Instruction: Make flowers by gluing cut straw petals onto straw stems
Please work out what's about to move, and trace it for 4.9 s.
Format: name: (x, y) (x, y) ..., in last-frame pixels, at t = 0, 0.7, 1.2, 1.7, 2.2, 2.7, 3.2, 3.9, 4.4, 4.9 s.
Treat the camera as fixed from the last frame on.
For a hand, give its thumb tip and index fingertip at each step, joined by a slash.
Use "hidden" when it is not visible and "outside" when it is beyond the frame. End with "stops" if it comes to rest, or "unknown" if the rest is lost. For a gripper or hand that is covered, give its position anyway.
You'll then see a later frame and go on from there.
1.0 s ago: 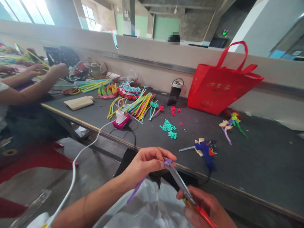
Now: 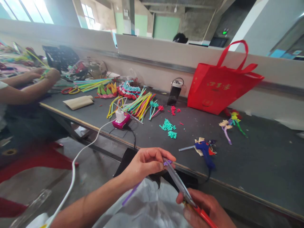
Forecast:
left hand: (167, 166)/(163, 169) (168, 165)/(162, 169) (169, 167)/(163, 170) (169, 168)/(163, 172) (169, 168)/(163, 172) (170, 169)/(162, 172) (168, 171)/(160, 173) (169, 171)/(160, 171) (169, 172)/(160, 172) (166, 173)/(159, 173)

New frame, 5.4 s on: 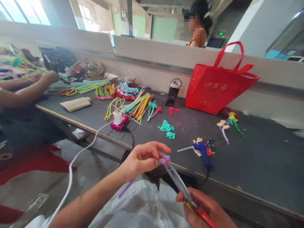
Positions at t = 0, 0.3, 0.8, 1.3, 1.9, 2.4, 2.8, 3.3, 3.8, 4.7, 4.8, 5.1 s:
purple straw: (138, 177) (151, 150) (168, 126) (177, 119) (177, 121) (176, 118) (177, 118) (177, 121) (170, 124) stops
scissors with red and yellow handles: (190, 201) (221, 154) (220, 138) stops
left hand: (163, 162)/(158, 165) (162, 138)/(160, 139) (178, 119)/(176, 122) (182, 118)/(181, 121) (177, 119)/(176, 122) stops
right hand: (182, 214)/(178, 205) (211, 156)/(212, 150) (219, 141)/(218, 136) (187, 117)/(188, 112) (180, 121)/(178, 121) (181, 119)/(178, 118) (181, 120)/(178, 119) (179, 122)/(176, 122) (183, 117)/(181, 117) (181, 118)/(178, 120) stops

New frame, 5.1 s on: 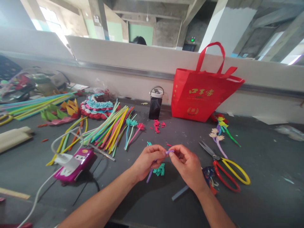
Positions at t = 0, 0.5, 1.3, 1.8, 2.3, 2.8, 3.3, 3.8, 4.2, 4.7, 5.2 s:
purple straw: (155, 163) (155, 160) (155, 162) (154, 165) (158, 151) (155, 140) (148, 136) (152, 136) (155, 138) stops
left hand: (167, 154)/(166, 156) (169, 154)/(166, 155) (168, 153)/(164, 154) (166, 155)/(162, 156) (165, 151)/(164, 149) (166, 151)/(165, 150) (161, 145)/(160, 145) (162, 148)/(161, 147) (162, 149)/(163, 148) stops
right hand: (170, 153)/(169, 153) (170, 155)/(168, 154) (170, 156)/(168, 156) (169, 159)/(164, 160) (170, 154)/(166, 152) (171, 149)/(170, 149) (161, 146)/(160, 148) (162, 150)/(161, 153) (162, 151)/(162, 156) (162, 151)/(161, 155) (161, 152)/(164, 159)

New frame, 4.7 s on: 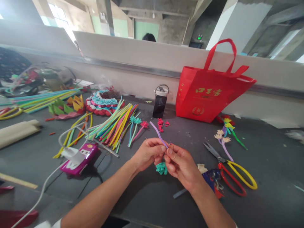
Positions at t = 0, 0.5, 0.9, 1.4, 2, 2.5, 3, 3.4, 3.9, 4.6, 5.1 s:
purple straw: (161, 138) (161, 137) (160, 137) (160, 137) (160, 135) (162, 134) (164, 134) (163, 134) (163, 134) (164, 132) (170, 134)
right hand: (167, 149)/(166, 153) (166, 150)/(168, 157) (166, 152)/(169, 158) (167, 150)/(168, 157) (166, 151)/(169, 158) (168, 148)/(170, 156) (166, 148)/(168, 156) (166, 149)/(169, 158) (164, 151)/(167, 158) (165, 148)/(167, 154) (167, 146)/(168, 145)

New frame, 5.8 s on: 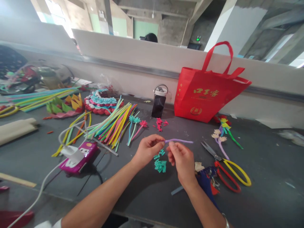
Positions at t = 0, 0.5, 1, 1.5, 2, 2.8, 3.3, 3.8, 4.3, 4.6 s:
purple straw: (178, 141) (171, 146) (174, 150) (175, 148) (174, 149) (174, 155) (172, 159) (171, 159) (172, 160) (175, 162)
left hand: (167, 143)/(166, 143) (165, 146)/(166, 148) (165, 145)/(165, 147) (166, 145)/(165, 146) (164, 148)/(166, 150) (165, 145)/(165, 144) (165, 148)/(163, 150) stops
right hand: (171, 143)/(169, 149) (169, 146)/(165, 144) (168, 146)/(166, 146) (169, 145)/(167, 145) (168, 146)/(166, 146) (168, 145)/(166, 148) (167, 149)/(166, 154) (166, 151)/(167, 157) (166, 149)/(164, 157) (166, 149)/(164, 157)

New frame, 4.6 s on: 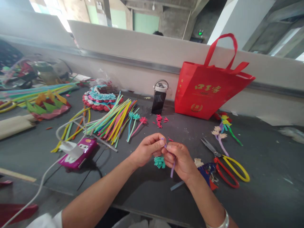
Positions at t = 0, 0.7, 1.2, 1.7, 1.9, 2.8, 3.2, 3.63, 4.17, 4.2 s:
purple straw: (174, 158) (177, 163) (176, 161) (174, 163) (173, 164) (170, 162) (175, 163) (173, 163) (174, 154) (174, 154)
left hand: (166, 142)/(164, 145) (167, 143)/(164, 145) (167, 140)/(165, 142) (166, 142)/(165, 143) (166, 142)/(165, 143) (164, 139)/(166, 140) (165, 139)/(166, 140) (165, 140)/(164, 141) (165, 138)/(163, 138) (165, 138)/(164, 138)
right hand: (166, 146)/(163, 153) (165, 148)/(165, 155) (167, 144)/(164, 151) (166, 146)/(161, 152) (165, 146)/(161, 152) (164, 144)/(165, 153) (165, 144)/(162, 150) (164, 142)/(164, 152) (163, 141)/(161, 142) (164, 142)/(161, 142)

